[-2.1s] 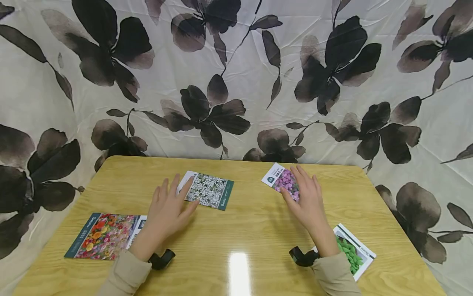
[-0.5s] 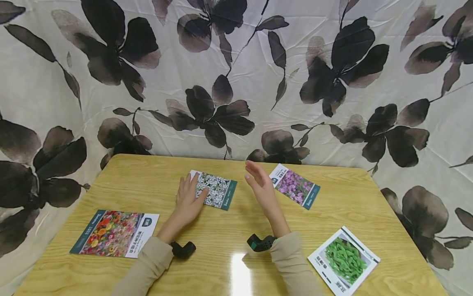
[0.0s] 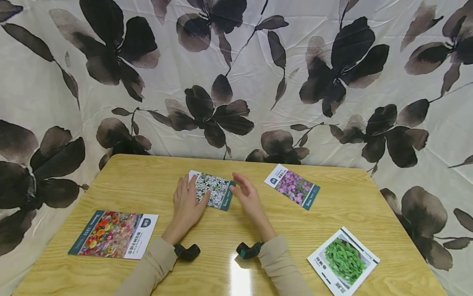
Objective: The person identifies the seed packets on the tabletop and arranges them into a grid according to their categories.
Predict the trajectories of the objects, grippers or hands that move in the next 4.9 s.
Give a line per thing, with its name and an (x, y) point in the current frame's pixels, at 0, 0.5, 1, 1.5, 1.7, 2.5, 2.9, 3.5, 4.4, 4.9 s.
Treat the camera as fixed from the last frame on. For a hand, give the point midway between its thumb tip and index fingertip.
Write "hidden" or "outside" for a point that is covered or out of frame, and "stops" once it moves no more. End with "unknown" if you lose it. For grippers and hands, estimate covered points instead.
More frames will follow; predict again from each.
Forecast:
left hand: (197, 183) (199, 188) (199, 190) (200, 190) (200, 191) (202, 191) (202, 192) (201, 193) (205, 193) (205, 194)
right hand: (226, 180) (221, 184) (216, 191) (216, 193) (216, 194) (217, 195) (216, 197) (215, 201) stops

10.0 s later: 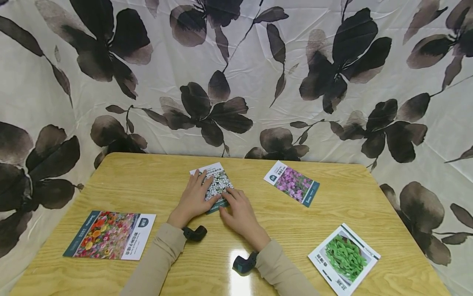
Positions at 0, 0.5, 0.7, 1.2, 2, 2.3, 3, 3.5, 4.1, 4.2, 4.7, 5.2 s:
white-flower seed packet: (213, 186) (213, 188) (213, 188) (213, 189) (213, 190) (214, 189) (217, 187) (217, 186) (217, 184) (218, 183) stops

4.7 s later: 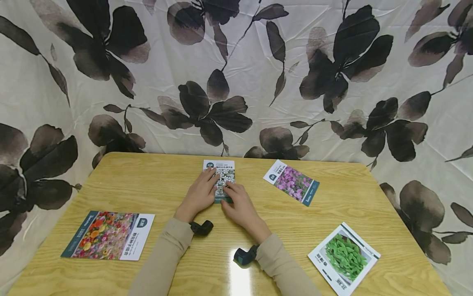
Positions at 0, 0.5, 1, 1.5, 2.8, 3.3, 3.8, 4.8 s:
right hand: (216, 193) (217, 192) (218, 193) (219, 193) (221, 190) (229, 186) (241, 177) (270, 169)

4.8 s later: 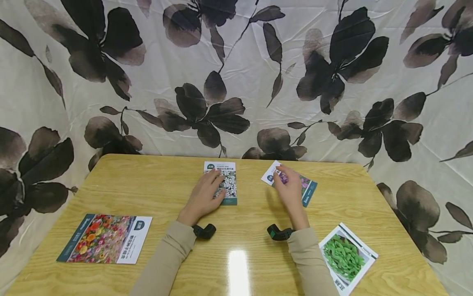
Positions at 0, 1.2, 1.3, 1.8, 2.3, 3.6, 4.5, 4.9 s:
purple-flower seed packet: (289, 183) (290, 184) (290, 183) (289, 184) (289, 185) (283, 187) (280, 190) (279, 192)
left hand: (218, 182) (273, 184) (274, 184) (279, 186) (282, 189) (280, 192) (276, 197) (275, 198)
right hand: (268, 170) (290, 180) (290, 181) (287, 183) (287, 184) (281, 191) (278, 194) (273, 192)

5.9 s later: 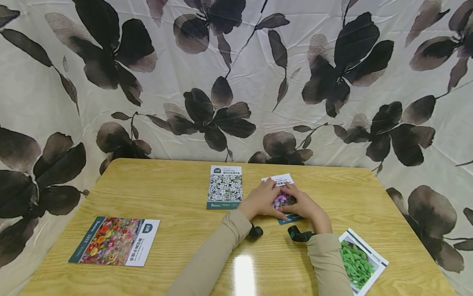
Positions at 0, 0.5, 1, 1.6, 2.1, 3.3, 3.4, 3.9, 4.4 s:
purple-flower seed packet: (283, 197) (283, 197) (279, 197) (279, 197) hidden (275, 195) (275, 195) (273, 194) (269, 192)
left hand: (277, 203) (278, 201) (274, 201) (271, 201) (252, 191) (228, 191) unknown

